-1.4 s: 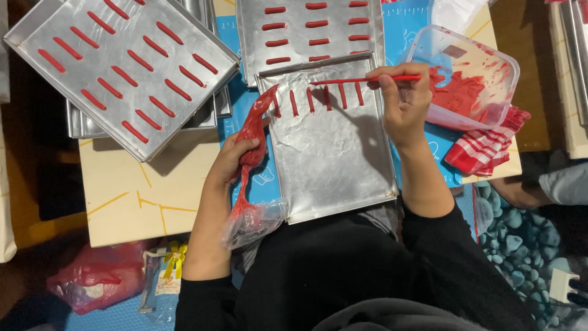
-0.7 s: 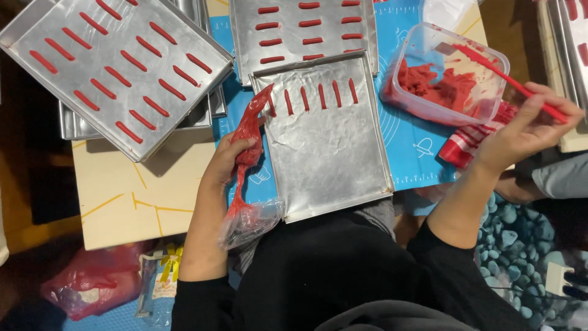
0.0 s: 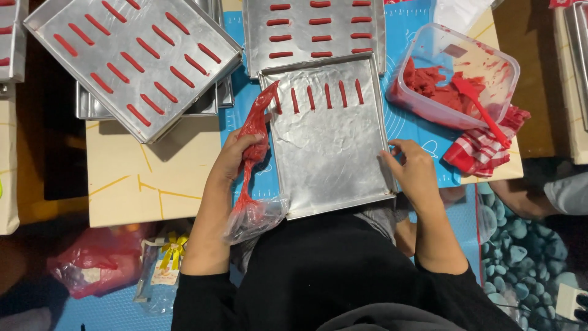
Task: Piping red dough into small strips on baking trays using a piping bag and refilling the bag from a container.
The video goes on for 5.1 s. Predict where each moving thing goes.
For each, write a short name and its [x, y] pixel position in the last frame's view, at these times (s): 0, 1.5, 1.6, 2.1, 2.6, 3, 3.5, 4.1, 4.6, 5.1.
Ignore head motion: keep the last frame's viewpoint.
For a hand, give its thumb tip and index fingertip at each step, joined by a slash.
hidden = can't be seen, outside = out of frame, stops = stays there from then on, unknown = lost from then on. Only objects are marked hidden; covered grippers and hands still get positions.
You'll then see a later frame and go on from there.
piping bag of red dough: [253, 154] [309, 70] [312, 67] [319, 81] [303, 66] [267, 55] [275, 52] [283, 49] [293, 48] [315, 50]
left hand: [261, 137]/[260, 137] [273, 34]/[273, 32] [280, 34]/[281, 31] [324, 69]/[314, 61] [305, 43]/[290, 31] [262, 40]/[240, 34] [250, 33]/[235, 33] [234, 34]/[229, 32] [242, 35]/[243, 29] [263, 36]/[270, 22]
right hand: [382, 153]/[390, 144] [312, 84]/[315, 79] [307, 78]/[313, 80] [315, 80]/[332, 70] [339, 56]/[346, 53] [357, 51]/[351, 77] [388, 50]/[388, 64] [421, 14]/[402, 31] [368, 50]/[360, 45] [389, 29]/[373, 26]

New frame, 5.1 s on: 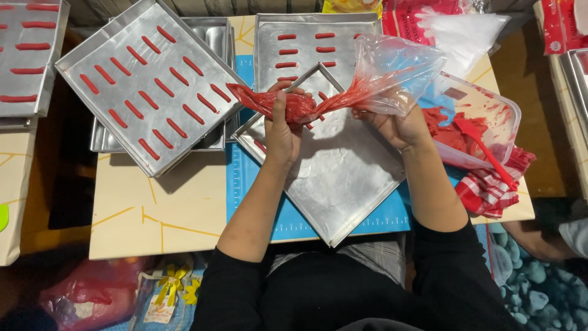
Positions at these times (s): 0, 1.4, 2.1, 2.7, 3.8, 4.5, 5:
piping bag of red dough: [322, 105] [330, 105] [345, 104] [345, 104] [362, 40] [364, 65] [365, 82]
left hand: [278, 93]/[284, 83] [286, 93]/[294, 85] [323, 111]/[313, 87] [326, 112]/[313, 83] [352, 147]/[353, 125] [414, 257]/[418, 253] [327, 94]/[318, 82]
right hand: [385, 90]/[371, 87] [391, 86]/[377, 82] [415, 87]/[388, 81] [415, 89]/[392, 75] [397, 39]/[382, 47] unknown

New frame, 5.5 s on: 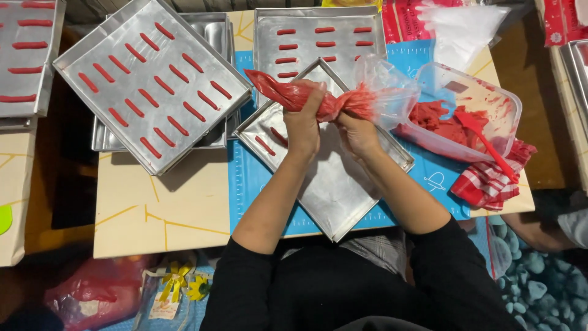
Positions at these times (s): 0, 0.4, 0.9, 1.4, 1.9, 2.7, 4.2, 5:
piping bag of red dough: [333, 103] [339, 112] [316, 101] [324, 96] [363, 114] [339, 126] [327, 111] [321, 113]
left hand: [322, 85]/[308, 83] [355, 108]/[335, 99] [306, 89]/[293, 87] [295, 81]/[286, 82] [304, 81]/[317, 81] [325, 96]/[304, 89] [299, 92]/[256, 79] [289, 97]/[268, 87]
right hand: [331, 115]/[336, 103] [331, 129]/[338, 113] [329, 129]/[338, 107] [382, 105]/[382, 126] [354, 118]/[352, 114] [327, 126]/[335, 120] [423, 131]/[427, 144] [343, 118]/[341, 101]

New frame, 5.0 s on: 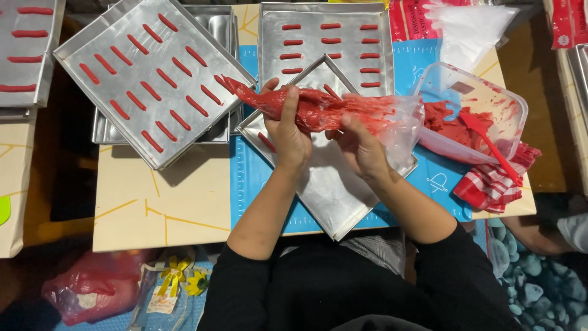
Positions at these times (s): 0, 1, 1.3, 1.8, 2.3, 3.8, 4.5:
piping bag of red dough: [326, 110] [390, 92] [386, 110] [341, 126] [332, 129] [340, 161] [337, 172]
left hand: [295, 93]/[273, 82] [335, 83]/[383, 91] [374, 93]/[390, 89] [348, 107]/[372, 108] [326, 109]/[347, 106] [332, 131]/[326, 134] [307, 127]/[312, 141]
right hand: [348, 115]/[347, 98] [363, 88]/[368, 82] [381, 100]/[377, 100] [421, 104]/[402, 140] [423, 122]/[404, 154] [397, 142]/[376, 174] [391, 150]/[371, 184]

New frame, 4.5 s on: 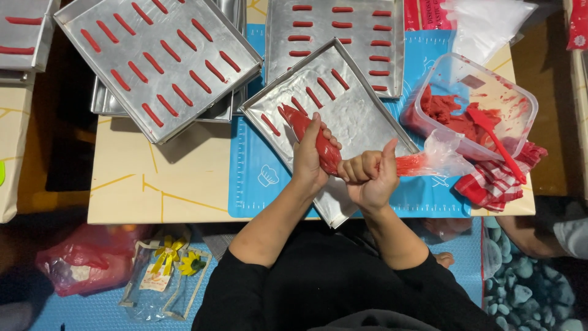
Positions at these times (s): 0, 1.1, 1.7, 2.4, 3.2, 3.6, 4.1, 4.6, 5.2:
piping bag of red dough: [345, 164] [362, 184] [403, 164] [427, 163] [436, 154] [424, 134] [382, 177] [358, 175] [357, 176]
red spatula: [495, 142] [495, 142] [508, 129] [544, 109] [504, 135] [486, 125] stops
left hand: [316, 115]/[321, 130] [347, 133]/[352, 154] [428, 95]/[418, 115] [477, 117]/[462, 136] [457, 86]/[449, 102] [395, 71]/[397, 84] [353, 123]/[357, 138] [318, 136]/[326, 152] [316, 141]/[322, 156]
right hand: [402, 144]/[379, 178] [415, 166]/[386, 195] [509, 152]/[525, 152] [556, 157]/[560, 143] [519, 154]/[530, 142] [485, 155]/[496, 141] [413, 174]/[390, 171] [410, 165]/[380, 191] [405, 165]/[377, 190]

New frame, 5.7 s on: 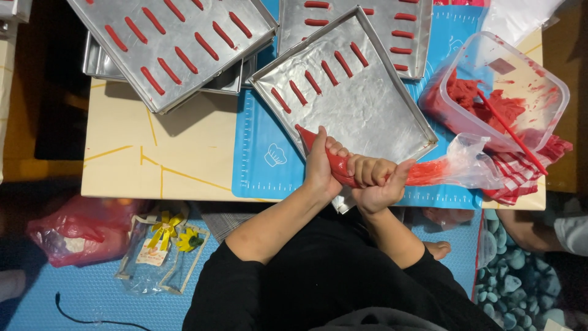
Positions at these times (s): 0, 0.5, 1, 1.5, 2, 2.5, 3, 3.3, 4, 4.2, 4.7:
piping bag of red dough: [363, 170] [365, 173] [367, 177] [372, 184] [375, 189] [376, 191] [378, 181] [383, 161] [393, 149] [398, 162] [390, 165]
left hand: [319, 127]/[326, 148] [320, 129]/[327, 151] [321, 132]/[328, 157] [325, 136]/[331, 163] [328, 140]/[334, 168] [329, 142]/[335, 170] [332, 141]/[336, 162] [329, 150]/[347, 157] [335, 156]/[362, 153] [340, 158]/[365, 153] [336, 130]/[346, 135]
right hand: [419, 165]/[384, 188] [420, 170]/[386, 192] [422, 173]/[388, 195] [427, 184]/[392, 204] [433, 190]/[395, 208] [434, 192]/[397, 210] [432, 174]/[395, 198] [427, 142]/[394, 175] [430, 120]/[398, 158] [462, 144]/[419, 175] [453, 169]/[413, 183]

